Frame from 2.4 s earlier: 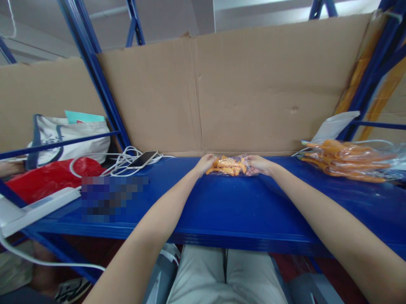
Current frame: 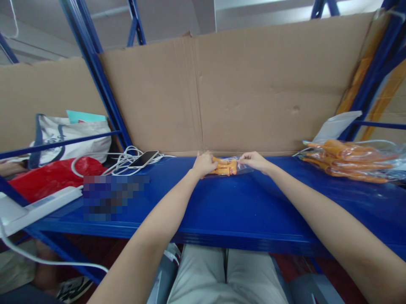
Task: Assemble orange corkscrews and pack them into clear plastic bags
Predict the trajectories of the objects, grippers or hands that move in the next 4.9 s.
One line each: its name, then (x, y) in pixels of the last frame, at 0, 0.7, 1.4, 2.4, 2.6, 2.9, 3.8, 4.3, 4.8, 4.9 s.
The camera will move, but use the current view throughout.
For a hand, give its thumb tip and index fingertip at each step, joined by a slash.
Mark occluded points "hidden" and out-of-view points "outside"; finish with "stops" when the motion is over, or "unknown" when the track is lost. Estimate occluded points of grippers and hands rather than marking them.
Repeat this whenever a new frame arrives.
clear plastic bag of orange corkscrews: (225, 167) (228, 177) (226, 180) (228, 182) (229, 182) (230, 184) (236, 180) (237, 180) (229, 181) (226, 182)
left hand: (214, 162)/(215, 165) (213, 160)/(213, 163) (217, 162)/(216, 167) (216, 164)/(215, 164) (215, 165)/(215, 163) (214, 168)/(216, 165) (220, 167)/(218, 172) (222, 166)/(230, 165) (230, 163)/(233, 162) (230, 162)/(233, 162)
right hand: (236, 161)/(240, 164) (243, 155)/(246, 162) (242, 165)/(243, 163) (240, 166)/(242, 164) (241, 167)/(241, 164) (242, 168)/(242, 165) (246, 164)/(247, 170) (241, 164)/(241, 164) (239, 165)/(240, 166) (237, 166)/(239, 167)

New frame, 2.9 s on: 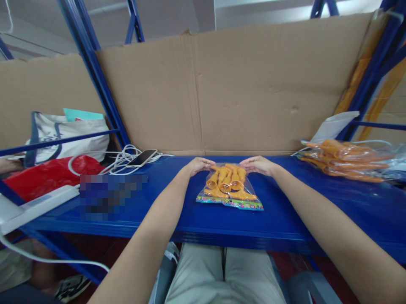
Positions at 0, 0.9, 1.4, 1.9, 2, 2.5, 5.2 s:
clear plastic bag of orange corkscrews: (228, 183) (235, 179) (236, 180) (228, 180) (225, 181) (219, 181) hidden
left hand: (213, 167)/(214, 164) (219, 166)/(217, 172) (221, 165)/(229, 164) (228, 162)/(231, 161) (229, 162)/(231, 161) (233, 162)/(231, 168) (220, 157)/(217, 166)
right hand: (241, 167)/(241, 164) (244, 163)/(245, 169) (240, 163)/(240, 163) (238, 164)/(239, 165) (235, 165)/(237, 167) (233, 160)/(239, 166) unknown

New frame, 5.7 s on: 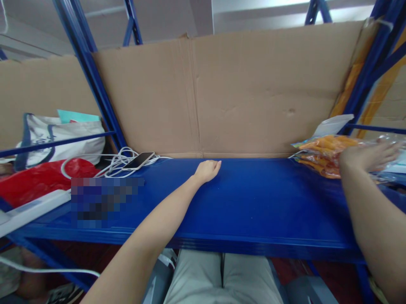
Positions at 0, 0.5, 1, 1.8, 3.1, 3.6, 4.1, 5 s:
left hand: (220, 161)/(217, 169) (222, 163)/(219, 172) (220, 164)/(216, 171) (161, 164)/(151, 157) (192, 161)/(196, 161) stops

